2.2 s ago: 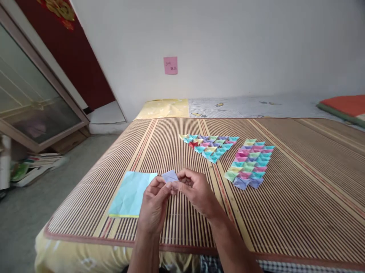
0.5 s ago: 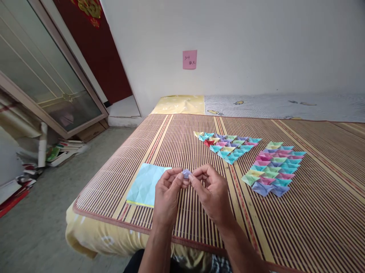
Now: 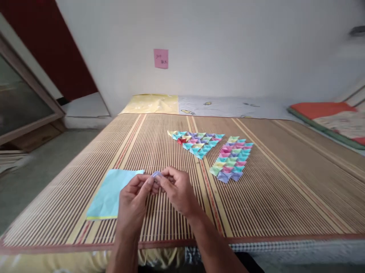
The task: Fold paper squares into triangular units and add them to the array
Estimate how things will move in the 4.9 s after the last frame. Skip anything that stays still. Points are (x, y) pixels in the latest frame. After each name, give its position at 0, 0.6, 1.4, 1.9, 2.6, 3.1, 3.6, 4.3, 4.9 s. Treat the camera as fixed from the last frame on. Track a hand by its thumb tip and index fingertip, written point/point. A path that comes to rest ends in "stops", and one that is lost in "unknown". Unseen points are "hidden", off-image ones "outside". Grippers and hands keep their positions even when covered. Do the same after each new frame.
small purple origami unit: (156, 176) (152, 176) (154, 177) (152, 180) (153, 183) (156, 188) (158, 186) (153, 178) (158, 182)
left hand: (154, 178)/(154, 183) (154, 177)/(151, 182) (153, 177)/(151, 188) (152, 178)/(150, 189) (147, 180)/(147, 179) (154, 185)/(151, 190) (155, 181)/(153, 185) (137, 174)/(148, 171) (153, 176)/(159, 172)
right hand: (155, 176)/(156, 183) (155, 178)/(161, 188) (154, 180)/(167, 191) (152, 184)/(163, 194) (157, 185)/(166, 195) (160, 187)/(159, 188) (163, 177)/(162, 187) (167, 172)/(163, 180) (162, 178)/(156, 180)

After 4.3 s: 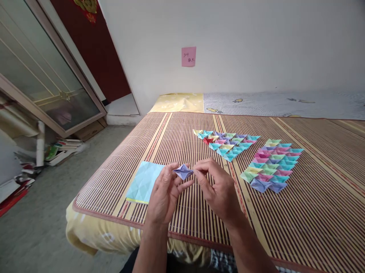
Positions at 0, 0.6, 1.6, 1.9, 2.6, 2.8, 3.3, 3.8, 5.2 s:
small purple origami unit: (184, 172) (187, 177) (184, 173) (185, 177) (185, 178) (184, 178) (185, 177) (190, 183) (186, 178)
left hand: (170, 167)/(179, 165) (183, 170)/(188, 168) (182, 171)/(186, 166) (184, 173)/(187, 174) (177, 171)/(192, 167) (176, 169)/(189, 167) (179, 171)/(189, 168) (182, 172)/(192, 168) (182, 173)/(189, 161)
right hand: (199, 169)/(194, 175) (191, 174)/(185, 175) (189, 173)/(183, 174) (189, 175)/(183, 177) (186, 178)/(183, 175) (194, 172)/(188, 173) (194, 174)/(192, 179) (196, 171)/(192, 176) (189, 178)/(185, 180)

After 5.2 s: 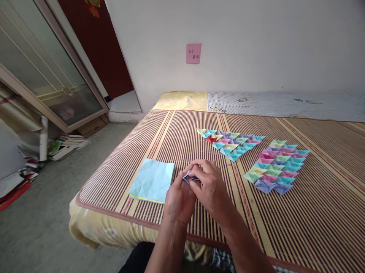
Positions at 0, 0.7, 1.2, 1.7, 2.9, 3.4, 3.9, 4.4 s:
small purple origami unit: (190, 177) (190, 182) (186, 182) (189, 183) (189, 180) (214, 180) (277, 194) (272, 190)
left hand: (186, 171)/(193, 159) (181, 172)/(190, 166) (182, 171)/(184, 168) (185, 171)/(188, 168) (182, 170)/(190, 165) (188, 167)/(200, 165) (183, 165)/(193, 164) (187, 166)/(196, 164)
right hand: (193, 176)/(188, 179) (195, 182)/(186, 179) (194, 177)/(194, 180) (197, 178)/(192, 180) (198, 175)/(195, 180) (227, 177)/(225, 182) (295, 194)/(290, 199) (289, 190)/(281, 193)

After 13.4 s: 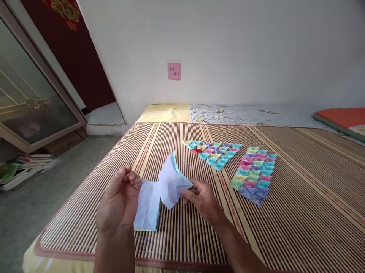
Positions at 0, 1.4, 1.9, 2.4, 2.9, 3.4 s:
light blue paper square: (177, 165) (178, 210) (184, 200) (185, 209) (177, 198) (171, 196)
lavender paper square: (171, 184) hidden (150, 207) stops
right hand: (180, 191)/(180, 192) (172, 198)/(188, 204) (182, 192)/(187, 195) (188, 188)/(194, 189) (190, 181)/(195, 186) (208, 163)/(206, 167)

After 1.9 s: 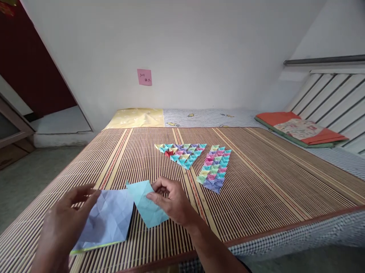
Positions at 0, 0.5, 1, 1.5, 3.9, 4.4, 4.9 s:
light blue paper square: (149, 203) (151, 212) (144, 203) (139, 203) (134, 199) stops
left hand: (105, 194)/(100, 189) (144, 196)/(146, 179) (144, 198)/(144, 182) (135, 189)/(131, 184) (132, 183)/(125, 180) stops
right hand: (146, 196)/(153, 198) (151, 191)/(159, 191) (154, 185)/(161, 188) (175, 166)/(174, 169) unknown

